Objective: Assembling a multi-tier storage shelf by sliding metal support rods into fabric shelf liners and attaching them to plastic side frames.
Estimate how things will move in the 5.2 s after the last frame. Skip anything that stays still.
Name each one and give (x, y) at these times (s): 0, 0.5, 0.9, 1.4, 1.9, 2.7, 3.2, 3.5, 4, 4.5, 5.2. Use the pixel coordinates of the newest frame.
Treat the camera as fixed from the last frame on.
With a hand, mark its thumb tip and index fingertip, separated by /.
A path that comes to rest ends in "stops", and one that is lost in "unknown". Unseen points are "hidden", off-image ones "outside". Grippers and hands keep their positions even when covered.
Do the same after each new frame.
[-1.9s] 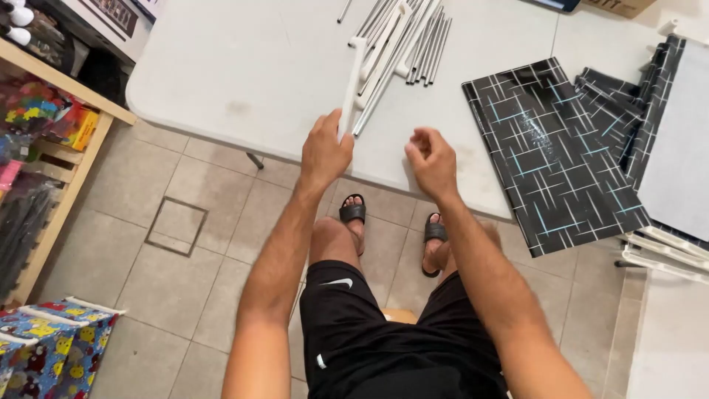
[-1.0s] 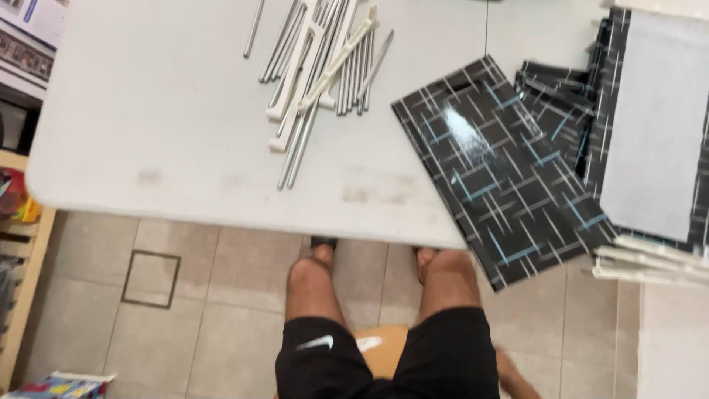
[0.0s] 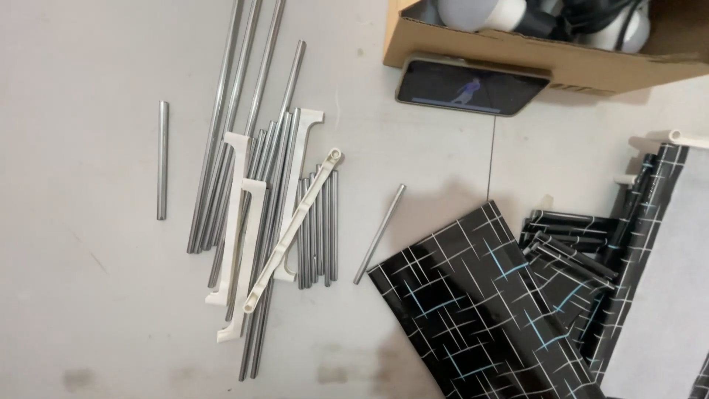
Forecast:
short metal rod: (163, 160) (163, 160) (163, 160) (163, 160) (163, 160) (163, 160) (246, 95) (243, 100) stops
bunch of metal rods: (266, 199) (266, 199) (266, 199) (299, 115) (276, 105) (282, 112) stops
glossy black patterned shelf liner: (482, 316) (482, 316) (482, 316) (482, 316) (482, 316) (482, 316) (482, 316) (482, 316) (437, 187) (386, 175) (378, 169)
stack of small black patterned liners: (567, 272) (567, 272) (567, 272) (567, 272) (567, 272) (567, 272) (567, 272) (567, 272) (567, 272) (490, 209) (476, 184)
left hand: (275, 392)/(276, 390) (271, 341)/(275, 340) (362, 225)/(364, 214) (372, 146)/(352, 125) (350, 126)/(328, 109) (243, 144)/(219, 132) (245, 125)/(238, 111) (228, 131)/(213, 114) (344, 279)/(333, 252) (377, 256)/(370, 230) (374, 253)/(367, 232)
right hand: (484, 386)/(479, 384) (501, 333)/(498, 333) (434, 317)/(449, 327) (371, 281)/(384, 288) (374, 279)/(384, 282) (374, 280)/(385, 283) (377, 274)/(388, 281) (375, 279)/(382, 273) (504, 212)/(512, 196) (474, 231)/(489, 214) (481, 242)/(471, 215)

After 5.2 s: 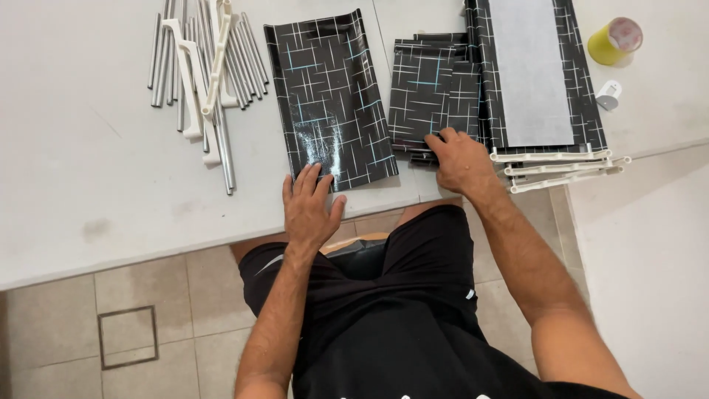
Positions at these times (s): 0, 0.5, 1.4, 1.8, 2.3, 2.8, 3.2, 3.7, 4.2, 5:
glossy black patterned shelf liner: (330, 102) (362, 110) (381, 111) stops
stack of small black patterned liners: (434, 98) (418, 34) (371, 121) stops
black shelf liner with grey underside: (528, 69) (528, 69) (528, 69) (529, 65) (604, 34) (421, 171) (240, 350) (259, 324) (271, 346) (281, 354)
white plastic side frame: (549, 156) (549, 156) (549, 156) (557, 153) (618, 102) (597, 250) (366, 284) (397, 270) (279, 336) (365, 338)
white plastic side frame: hidden hidden hidden hidden hidden (132, 26) (95, 382) (117, 368) outside (161, 366)
left hand: (343, 196)/(331, 176) (356, 207)/(355, 182) (346, 170)/(339, 159) (351, 153)/(340, 126) (358, 164)/(353, 133) (325, 298)/(300, 303) (361, 296)/(344, 289) (349, 268)/(331, 269) (265, 226)/(253, 250) (313, 303)/(315, 300)
right hand: (443, 165)/(430, 141) (430, 79)/(428, 74) (463, 161)/(478, 145) (477, 165)/(488, 142) (594, 91)/(614, 96) (688, 230)/(675, 233) (352, 288)/(353, 275) (361, 262)/(393, 251) (382, 365)/(346, 357) (347, 303)/(304, 282)

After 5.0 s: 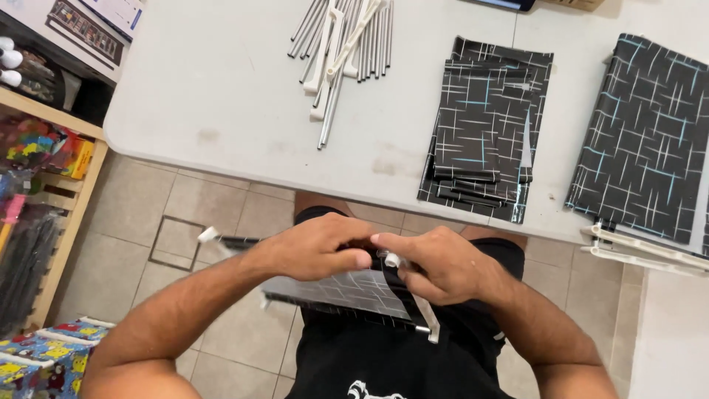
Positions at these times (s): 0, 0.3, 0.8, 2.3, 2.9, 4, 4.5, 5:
black shelf liner with grey underside: (327, 288) (309, 267) (286, 289) (425, 249) (474, 222) (463, 124) stops
white plastic side frame: (417, 299) (435, 306) (439, 65) (311, 37) stops
white plastic side frame: (227, 255) (210, 236) (156, 310) (306, 275) (180, 268) (250, 230) (266, 225) (252, 266)
long metal rod: hidden hidden hidden hidden (243, 221) (384, 219) (388, 242) (380, 223)
long metal rod: hidden hidden hidden hidden (283, 292) (357, 279) (375, 253) (363, 323)
left hand: (375, 255)/(373, 256) (400, 280)/(387, 272) (334, 242)/(318, 247) (303, 244)/(290, 240) (164, 247)/(182, 253) (258, 212)/(269, 227) (295, 235)/(289, 201) (292, 175)/(276, 187)
right hand: (402, 270)/(374, 234) (398, 295)/(409, 284) (499, 85)/(502, 93) (513, 235)/(508, 233) (574, 214)/(574, 202) (578, 241)/(525, 235) (482, 266)/(491, 286) (479, 255)/(489, 252)

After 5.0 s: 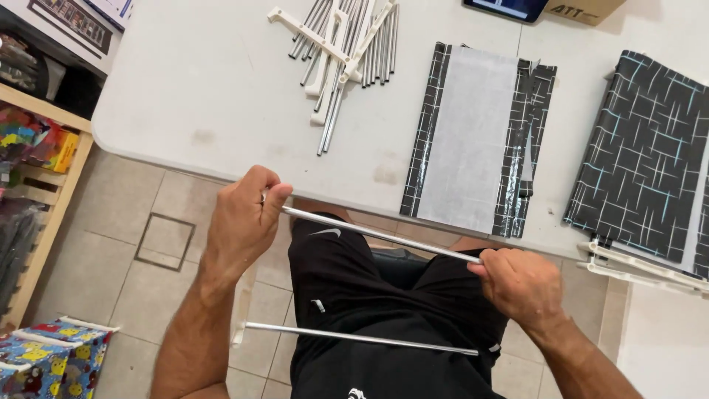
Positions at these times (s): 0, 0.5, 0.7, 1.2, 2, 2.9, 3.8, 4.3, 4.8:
white plastic side frame: (248, 277) (213, 304) (264, 318) (265, 294) (245, 188) (257, 160) (192, 186) (226, 198) (277, 193)
long metal rod: (382, 235) (503, 130) (424, 106) (394, 70) stops
long metal rod: (361, 338) (349, 340) (402, 359) (398, 325) (361, 250) (366, 242) (348, 243) (441, 157) (388, 81)
left hand: (292, 183)/(274, 193) (206, 209)/(214, 228) (259, 234)/(264, 233) (282, 321)/(288, 331) (274, 230)/(260, 226) (269, 206)/(268, 213) (241, 212)/(231, 209) (255, 235)/(255, 234) (297, 240)/(296, 232)
right hand: (478, 267)/(488, 264) (487, 206)/(477, 205) (420, 147)/(417, 145) (417, 232)/(404, 227) (440, 271)/(452, 280) (449, 251)/(472, 252) (441, 253)/(462, 261) (426, 179)/(432, 195) (370, 138)/(381, 132)

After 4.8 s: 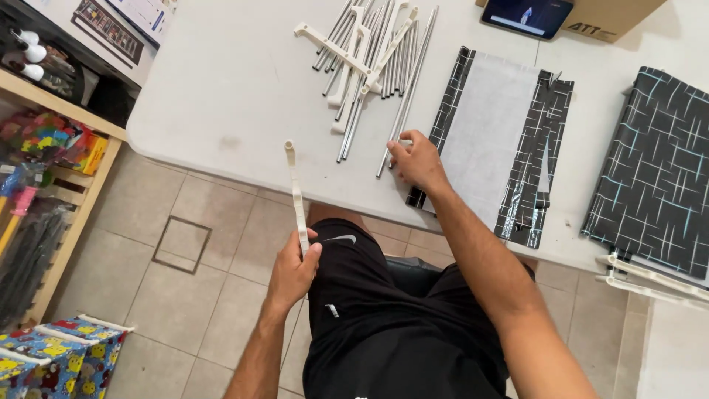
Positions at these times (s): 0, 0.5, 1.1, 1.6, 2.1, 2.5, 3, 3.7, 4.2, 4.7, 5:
black shelf liner with grey underside: (484, 142) (484, 142) (484, 142) (484, 142) (484, 142) (484, 142) (484, 142) (484, 142) (484, 142) (492, 116) (461, 90)
white plastic side frame: (298, 199) (357, 80) stops
long metal rod: (407, 94) (418, 80) stops
black smartphone: (526, 16) (526, 16) (541, 3) (535, 3) (534, 3) (533, 3) (536, 2) outside (539, 15) stops
left hand: (317, 245)/(316, 237) (360, 129)/(350, 102) (518, 13)/outside (541, 12)/outside (545, 14)/outside (543, 18)/outside (536, 19)/outside (525, 17)/outside (484, 143)/(480, 105) (447, 162)/(452, 159) (433, 179)/(441, 179)
right hand: (390, 148)/(400, 143) (475, 146)/(481, 138) (533, 46)/(585, 28) (521, 53)/(566, 28) (519, 54)/(567, 24) (519, 54)/(566, 26) (517, 54)/(568, 25) (524, 51)/(575, 25) (583, 53)/(607, 35) (530, 201)/(543, 186) (529, 210)/(540, 199)

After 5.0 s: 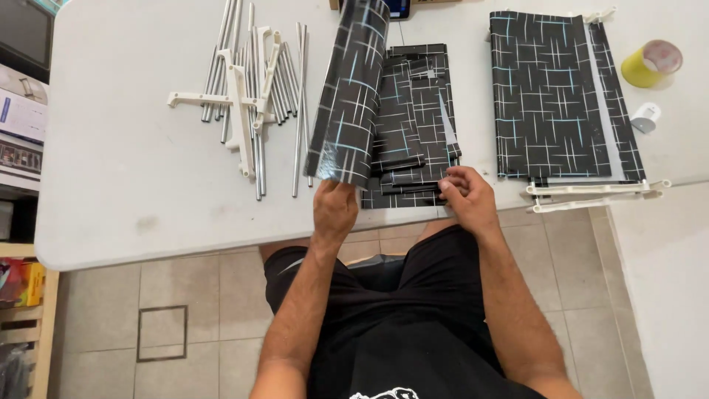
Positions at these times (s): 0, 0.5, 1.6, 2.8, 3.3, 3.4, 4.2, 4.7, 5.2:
glossy black patterned shelf liner: (412, 124) (410, 126) (500, 63) (410, 132) (412, 130) stops
stack of small black patterned liners: (403, 135) (399, 132) (516, 56) (401, 132) (403, 131) (403, 131) (403, 131) (405, 130) (413, 132)
black shelf liner with grey underside: (349, 94) (341, 123) (385, 142) (363, 118) (363, 118) (363, 118) (363, 118) (365, 110) (384, 110)
wide black patterned shelf liner with rod: (545, 95) (545, 95) (545, 95) (545, 95) (545, 95) (545, 95) (542, 97) (537, 88) (515, 91)
left hand: (352, 187)/(359, 184) (342, 200)/(345, 206) (383, 228)/(390, 227) (385, 211)/(375, 177) (380, 209)/(383, 183) (382, 210)/(382, 181) (383, 203)/(367, 169) (389, 159)/(359, 132) (375, 145)/(372, 137)
right hand: (444, 185)/(450, 170) (416, 202)/(407, 156) (520, 110)/(526, 108) (423, 200)/(437, 156) (486, 173)/(520, 140) (491, 176)/(525, 146) (500, 181)/(530, 143) (523, 147)/(525, 146) (506, 150)/(504, 148)

